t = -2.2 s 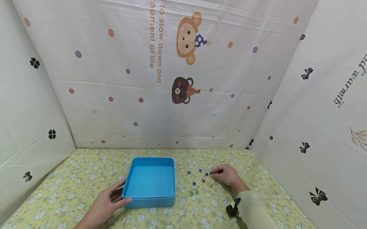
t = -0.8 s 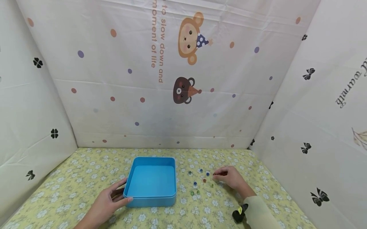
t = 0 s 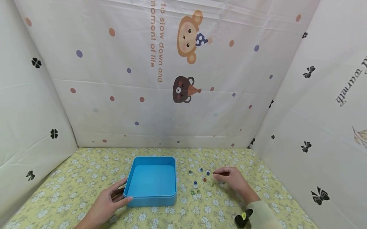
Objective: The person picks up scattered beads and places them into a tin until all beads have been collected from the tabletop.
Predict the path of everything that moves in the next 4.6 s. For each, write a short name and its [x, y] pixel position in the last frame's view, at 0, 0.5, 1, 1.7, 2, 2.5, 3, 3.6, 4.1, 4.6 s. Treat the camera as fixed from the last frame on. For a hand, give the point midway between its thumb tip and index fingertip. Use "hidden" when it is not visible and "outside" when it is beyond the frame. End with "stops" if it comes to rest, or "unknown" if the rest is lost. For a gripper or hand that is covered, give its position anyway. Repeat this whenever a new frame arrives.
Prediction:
red glass bead: [214, 173] [211, 173] [206, 172] [198, 172] [195, 172] [189, 173] [185, 173] [179, 172] [176, 172] [171, 172]
right hand: [215, 176] [212, 176] [206, 176] [199, 176] [195, 176] [190, 176] [185, 176] [179, 176] [176, 175] [171, 175]

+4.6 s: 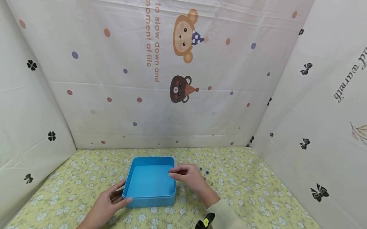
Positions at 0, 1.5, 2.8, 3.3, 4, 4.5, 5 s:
red glass bead: [170, 172] [152, 173] [142, 178] [139, 181] [138, 184] stops
right hand: [170, 175] [152, 177] [140, 181] [137, 185] [137, 188] stops

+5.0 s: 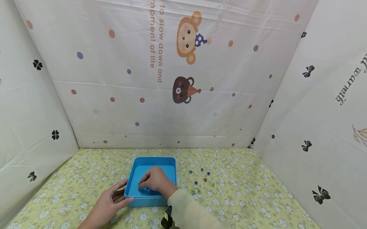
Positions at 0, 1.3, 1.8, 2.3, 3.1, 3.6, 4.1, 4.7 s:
right hand: [138, 188] [144, 179] [149, 175] [163, 171] [188, 173] [199, 174] [206, 176] [214, 177]

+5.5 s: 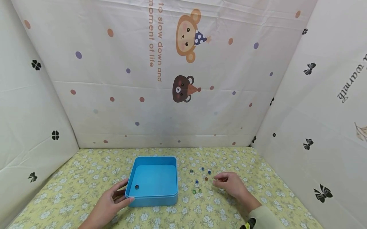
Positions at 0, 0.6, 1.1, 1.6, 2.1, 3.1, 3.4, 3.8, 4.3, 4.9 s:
pale yellow glass bead: [214, 184] [214, 184] [214, 183] [214, 182] [214, 183] [214, 182] [212, 181] [207, 179] [200, 178] [195, 176]
right hand: [214, 184] [213, 185] [214, 186] [214, 187] [214, 186] [214, 186] [213, 184] [207, 181] [201, 180] [195, 178]

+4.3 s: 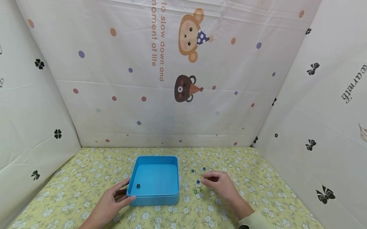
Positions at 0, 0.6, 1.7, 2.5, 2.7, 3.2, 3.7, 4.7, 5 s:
pale yellow glass bead: [202, 177] [196, 176] [183, 174] [172, 173] [170, 173] [165, 174] [158, 174] [147, 179] [146, 180]
right hand: [202, 180] [197, 178] [183, 176] [173, 176] [171, 176] [165, 177] [157, 177] [146, 184] [145, 184]

